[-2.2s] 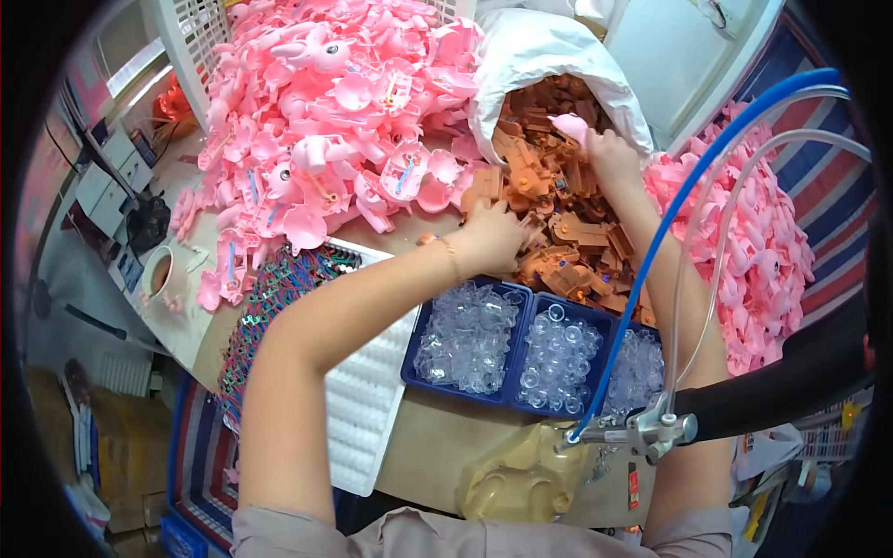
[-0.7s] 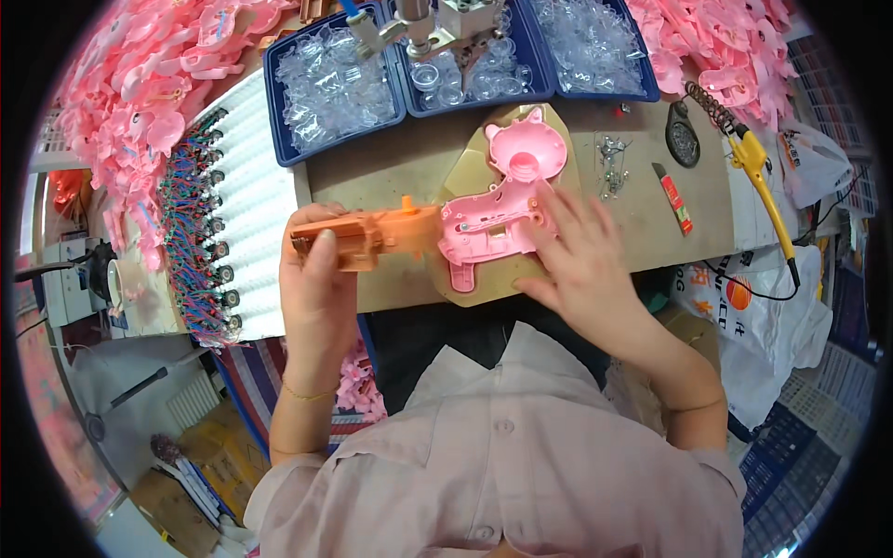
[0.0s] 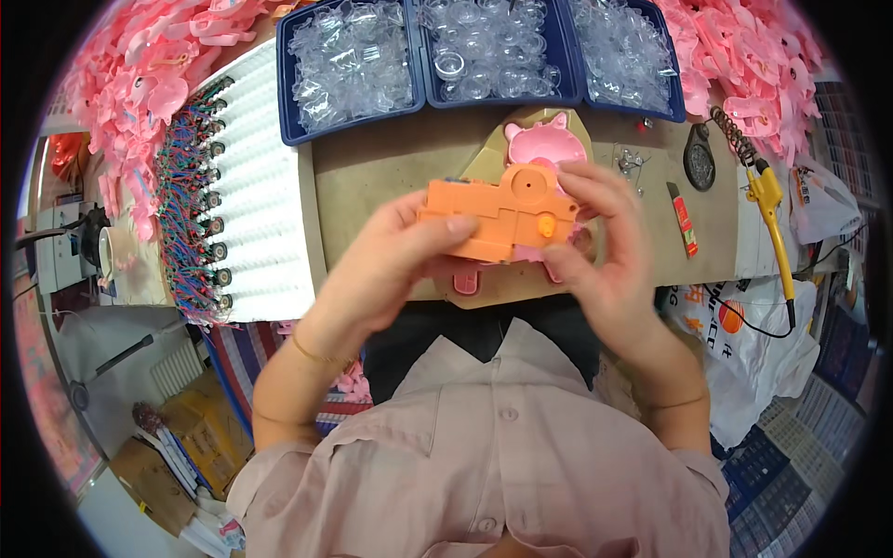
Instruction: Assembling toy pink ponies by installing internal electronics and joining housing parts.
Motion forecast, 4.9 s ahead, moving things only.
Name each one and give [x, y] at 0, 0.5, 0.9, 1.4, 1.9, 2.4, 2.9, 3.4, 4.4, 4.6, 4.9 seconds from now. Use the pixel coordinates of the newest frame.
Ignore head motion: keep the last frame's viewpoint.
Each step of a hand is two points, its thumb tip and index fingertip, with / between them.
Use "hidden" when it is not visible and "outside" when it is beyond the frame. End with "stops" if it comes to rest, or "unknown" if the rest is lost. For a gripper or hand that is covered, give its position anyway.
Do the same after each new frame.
orange motor gearbox: [498, 218] [495, 226] [520, 261] [540, 300] [542, 215] [516, 227] stops
wire harness with LEDs and speaker: hidden hidden hidden hidden hidden hidden hidden hidden [384, 202] [425, 218] [447, 206]
left hand: [456, 206]/[482, 205] [483, 192]/[491, 204] [486, 293]/[477, 230] [502, 317]/[512, 275] [518, 268]/[514, 214] [181, 195]/[181, 192] [189, 171]/[175, 174] [177, 201]/[170, 205] [385, 249]/[344, 181] [415, 268]/[374, 193] [424, 236]/[426, 213]
right hand: [555, 245]/[568, 175] [551, 260]/[552, 242] [566, 283]/[580, 218] [583, 302]/[587, 242] [599, 200]/[593, 167] [636, 192]/[628, 173] [636, 199]/[628, 182] [572, 224]/[576, 204] [474, 322]/[459, 304] [439, 270]/[438, 251] [444, 249]/[454, 241]

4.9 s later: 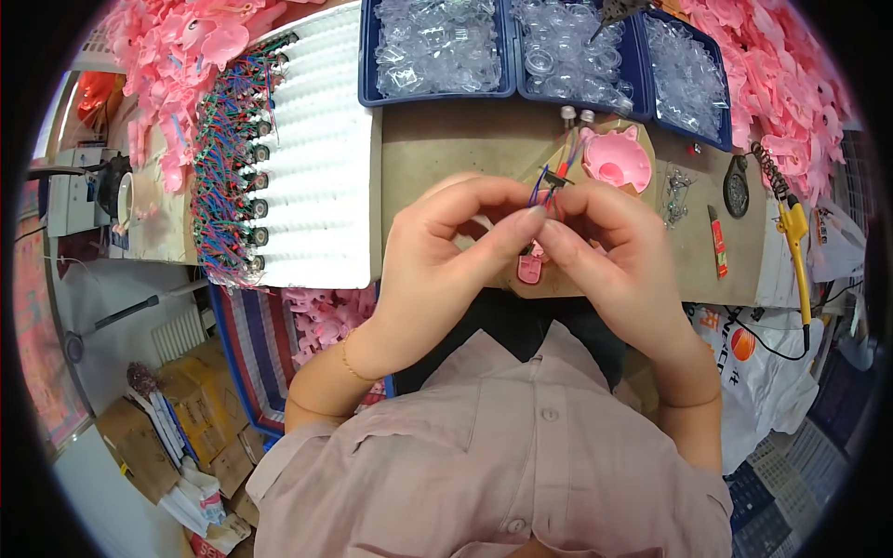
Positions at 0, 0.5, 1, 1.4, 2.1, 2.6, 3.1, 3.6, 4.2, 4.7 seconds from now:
wire harness with LEDs and speaker: [547, 188] [503, 200] [490, 222] [498, 209] [544, 194] [541, 246] [557, 266] [557, 260] stops
yellow soldering gun: [793, 226] [793, 226] [793, 226] [793, 226] [793, 226] [793, 226] [803, 272] [643, 364] [626, 356] [651, 359]
left hand: [523, 213]/[520, 193] [471, 177]/[481, 167] [448, 209]/[453, 205] [491, 231]/[483, 224] [549, 209]/[546, 199] [534, 253]/[533, 241] [548, 276]/[548, 267] [556, 265]/[549, 263] stops
right hand: [540, 230]/[545, 225] [581, 239]/[582, 227] [552, 201]/[550, 200] [541, 196]/[540, 176] [612, 213]/[634, 155] [774, 254]/[789, 240] [802, 286]/[817, 267] [634, 408]/[677, 376] [629, 389]/[629, 341] [639, 404]/[667, 361]

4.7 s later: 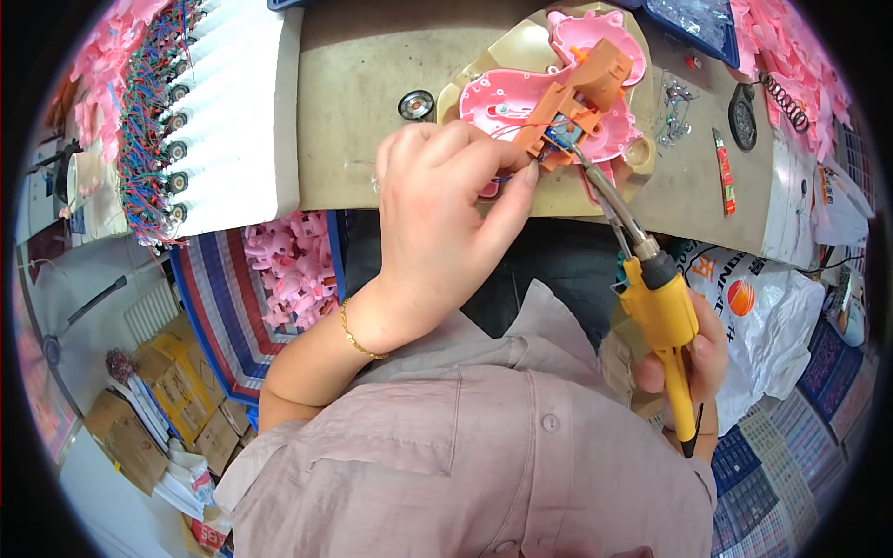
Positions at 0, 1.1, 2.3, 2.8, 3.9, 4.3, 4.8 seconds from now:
wire harness with LEDs and speaker: [513, 165] [536, 146] [511, 153] [505, 170] [552, 208] [616, 182] [626, 161]
yellow soldering gun: [659, 307] [682, 287] [722, 265] [729, 270] [734, 121] [713, 116] [724, 103]
left hand: [522, 176]/[513, 173] [511, 166]/[519, 143] [454, 154]/[482, 117] [535, 160]/[529, 123] [570, 224]/[571, 205] [591, 204]/[589, 185] [582, 178]/[596, 160]
right hand: [639, 366]/[677, 312] [721, 346]/[703, 275] [712, 380]/[756, 290] [717, 352]/[750, 275] [645, 187]/[705, 155] [619, 195]/[674, 164] [621, 178]/[687, 145]

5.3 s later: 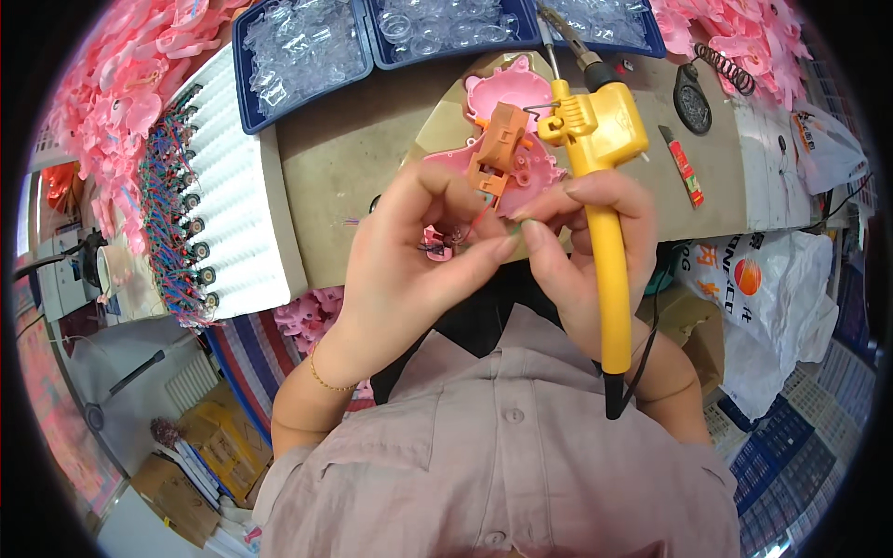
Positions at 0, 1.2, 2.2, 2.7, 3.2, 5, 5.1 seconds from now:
orange motor gearbox: [498, 153] [498, 153] [498, 153] [498, 156] [465, 179] stops
wire harness with LEDs and speaker: [481, 233] [440, 238] [444, 232] [433, 243] [421, 255] [452, 244] [452, 244]
yellow soldering gun: [597, 128] [624, 315] [641, 292] [709, 238] [700, 224] [617, 293] [617, 293]
left hand: [498, 243]/[472, 215] [465, 236]/[457, 231] [465, 236]/[457, 229] [467, 195]/[477, 169] [426, 189]/[425, 172] [478, 220]/[471, 212] [478, 219]/[471, 212]
right hand: [532, 233]/[569, 182] [629, 408]/[659, 313] [632, 383]/[690, 310] [719, 286]/[742, 241] [715, 274]/[734, 227] [613, 361]/[662, 309] [612, 361]/[660, 308]

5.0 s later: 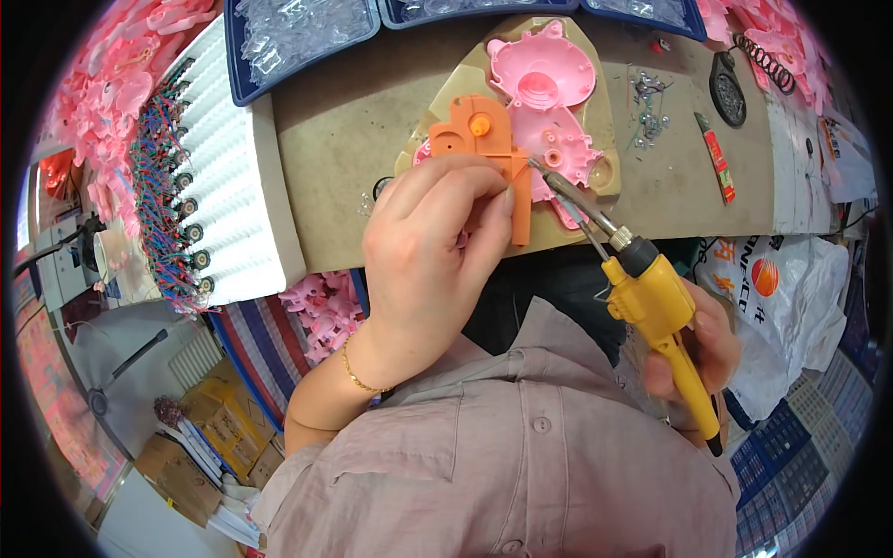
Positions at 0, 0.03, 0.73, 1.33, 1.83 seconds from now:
wire harness with LEDs and speaker: [467, 230] [468, 230] [469, 235] [438, 225] [413, 217]
yellow soldering gun: [649, 297] [649, 297] [651, 294] [731, 224] [814, 132]
left hand: [500, 204]/[492, 196] [500, 203]/[492, 196] [500, 204]/[492, 198] [485, 202]/[481, 189] [275, 147]/[259, 119]
right hand: [638, 370]/[697, 321] [637, 370]/[695, 320] [638, 376]/[700, 320] [740, 279]/[771, 232] [808, 145]/[814, 119]

